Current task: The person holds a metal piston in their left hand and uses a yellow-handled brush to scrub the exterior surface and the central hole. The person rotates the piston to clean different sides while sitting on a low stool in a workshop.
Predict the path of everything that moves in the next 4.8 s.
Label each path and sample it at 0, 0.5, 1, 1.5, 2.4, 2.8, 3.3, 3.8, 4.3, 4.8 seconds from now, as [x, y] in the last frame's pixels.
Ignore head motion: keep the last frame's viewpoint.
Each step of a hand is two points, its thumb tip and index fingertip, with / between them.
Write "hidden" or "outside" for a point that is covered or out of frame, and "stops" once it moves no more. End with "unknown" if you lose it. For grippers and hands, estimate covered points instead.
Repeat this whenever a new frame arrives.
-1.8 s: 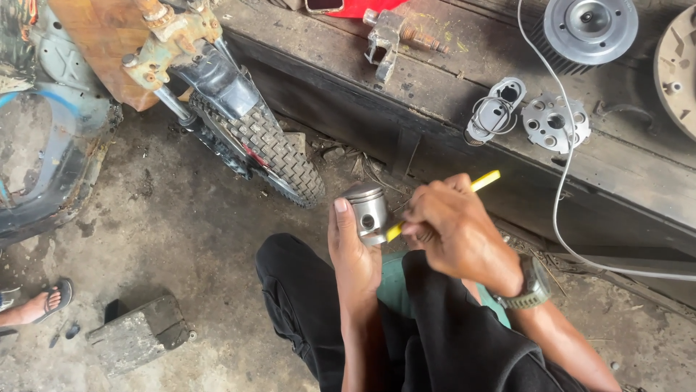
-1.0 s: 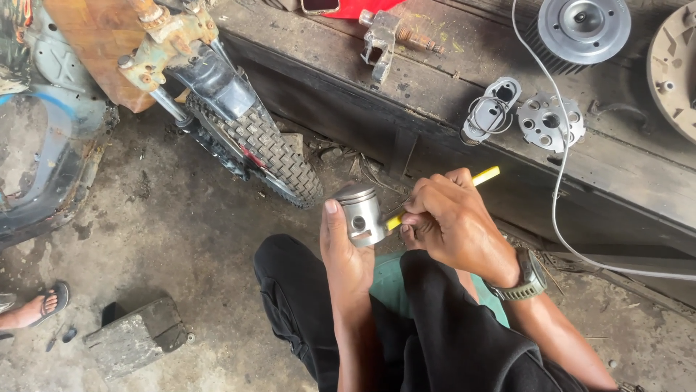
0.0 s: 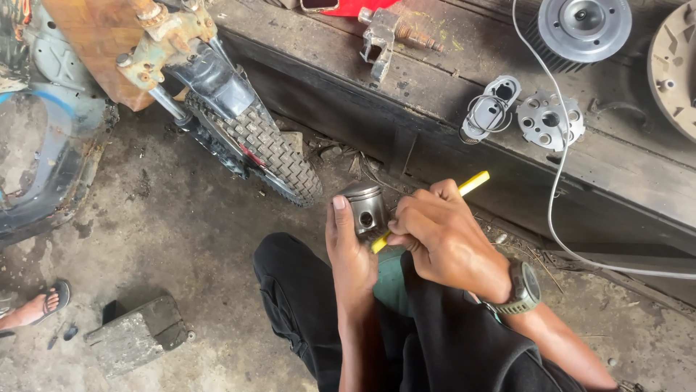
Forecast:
yellow-handled brush: [428, 211] [433, 207] [440, 199] [432, 206] [443, 202] [443, 202] [442, 200] [432, 208] [443, 198] [447, 197]
left hand: [334, 201]/[357, 193] [328, 201]/[349, 195] [329, 200]/[350, 199] [327, 201]/[347, 196] [329, 201]/[345, 194] [328, 202]/[346, 192] [325, 207]/[338, 192] [323, 205]/[338, 183] [321, 207]/[341, 184] [333, 206]/[346, 182]
right hand: [384, 233]/[401, 240] [389, 226]/[404, 232] [395, 216]/[412, 223] [386, 227]/[404, 234] [394, 219]/[412, 227] [398, 219]/[413, 226] [398, 215]/[413, 221] [386, 228]/[401, 236] [398, 214]/[414, 219] [399, 214]/[416, 216]

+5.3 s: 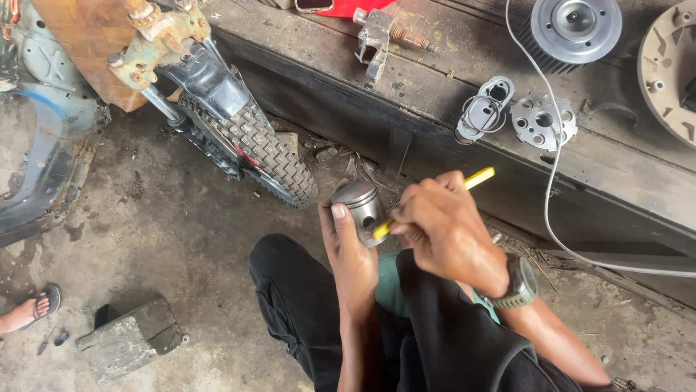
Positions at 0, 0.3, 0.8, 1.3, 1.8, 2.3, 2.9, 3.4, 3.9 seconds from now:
yellow-handled brush: [431, 204] [430, 204] [430, 206] [442, 194] [433, 202] [441, 197] [439, 199] [451, 188] [434, 201]
left hand: [332, 208]/[341, 184] [333, 210]/[342, 185] [336, 207]/[345, 182] [330, 210]/[344, 184] [327, 210]/[355, 181] [339, 205]/[354, 182] [343, 205]/[355, 180] [342, 209]/[351, 185] [349, 207]/[356, 187]
right hand: [383, 225]/[402, 229] [383, 225]/[401, 230] [383, 227]/[401, 232] [398, 207]/[414, 213] [386, 227]/[405, 227] [396, 212]/[413, 214] [394, 216]/[409, 218] [407, 200]/[421, 203] [386, 218]/[402, 223]

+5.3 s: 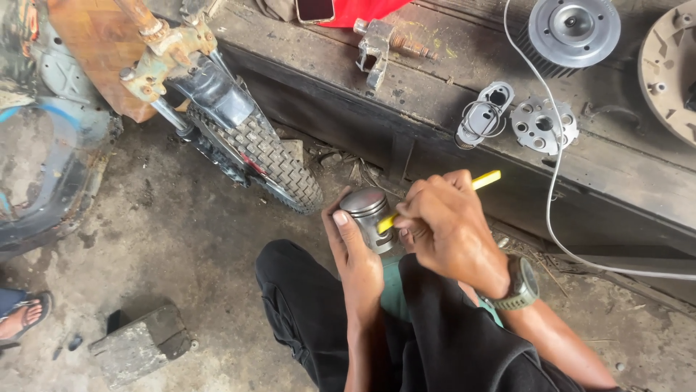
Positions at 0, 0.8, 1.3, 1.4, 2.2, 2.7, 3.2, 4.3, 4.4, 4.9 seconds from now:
metal piston: [370, 218] [362, 213] [299, 207] [289, 206] [260, 177] [281, 199] [301, 200] stops
yellow-handled brush: [436, 201] [449, 183] [414, 175] [406, 176] [378, 161] [379, 171] [392, 177] [381, 181] stops
left hand: [338, 214]/[352, 189] [361, 210]/[355, 176] [251, 200]/[295, 163] [237, 195]/[287, 158] [216, 149]/[260, 124] [245, 161]/[292, 147] [274, 167]/[303, 151] [272, 162]/[300, 154] [263, 158]/[300, 149] [260, 159]/[302, 148]
right hand: [389, 217]/[404, 224] [425, 185]/[431, 192] [397, 174]/[397, 177] [386, 172]/[387, 173] [347, 159]/[352, 159] [351, 173]/[356, 180] [355, 180]/[363, 186] [336, 193]/[345, 198] [337, 191]/[349, 195] [346, 177]/[354, 182]

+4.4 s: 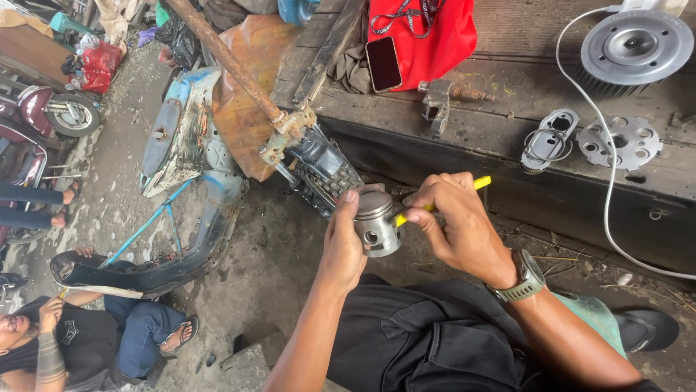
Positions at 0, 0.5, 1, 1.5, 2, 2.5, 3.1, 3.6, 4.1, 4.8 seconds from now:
yellow-handled brush: [439, 201] [440, 200] [435, 207] [434, 211] [439, 206] [425, 220] [429, 218] [433, 220] [440, 213] [432, 222]
right hand: [404, 213]/[415, 216] [411, 203]/[419, 207] [404, 212]/[415, 212] [401, 215]/[415, 216] [410, 208]/[424, 207] [392, 229]/[410, 227] [397, 224]/[415, 228] [402, 222]/[420, 228] [408, 215]/[425, 221] [400, 225]/[416, 230]

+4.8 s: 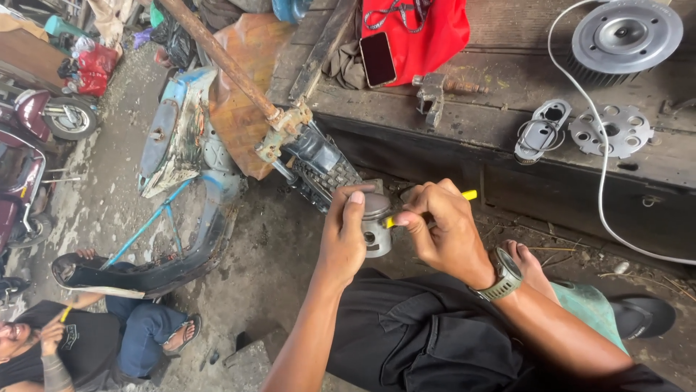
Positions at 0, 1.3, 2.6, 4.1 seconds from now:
metal piston: [374, 224] [372, 214] [387, 218] [389, 214]
yellow-handled brush: [427, 210] [424, 205] [441, 197] [441, 197]
left hand: [354, 192]/[372, 187] [343, 187]/[366, 183] [374, 188]/[381, 188] [372, 183]/[379, 181]
right hand: [395, 214]/[412, 219] [403, 207]/[418, 216] stops

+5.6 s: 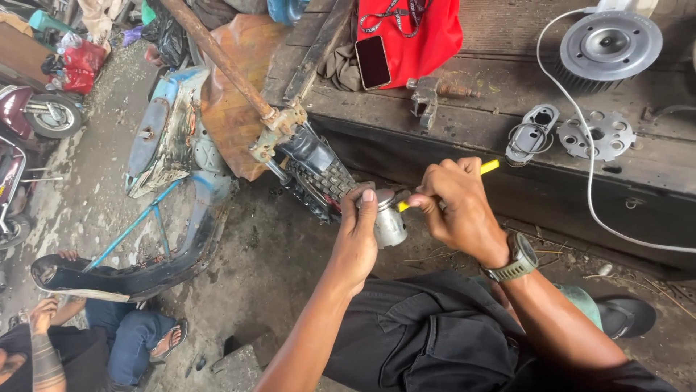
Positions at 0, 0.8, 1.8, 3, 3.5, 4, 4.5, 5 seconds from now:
metal piston: [387, 218] [383, 213] [384, 211] [374, 220] [375, 226] [374, 230] [368, 229] [369, 233]
yellow-handled brush: [445, 187] [426, 204] [426, 207] [428, 207] [440, 196] [434, 202] stops
left hand: [374, 187]/[378, 188] [367, 190]/[371, 188] [369, 188]/[372, 185] [351, 193]/[369, 186] [354, 188]/[380, 187] [352, 190]/[379, 191] [342, 187]/[379, 189] [347, 194]/[380, 196]
right hand: [401, 201]/[424, 204] [382, 229]/[406, 231] [383, 232]/[405, 231] [388, 227]/[411, 229] [404, 211]/[423, 214] [400, 218]/[420, 221] [401, 214]/[420, 217] [402, 210]/[419, 215]

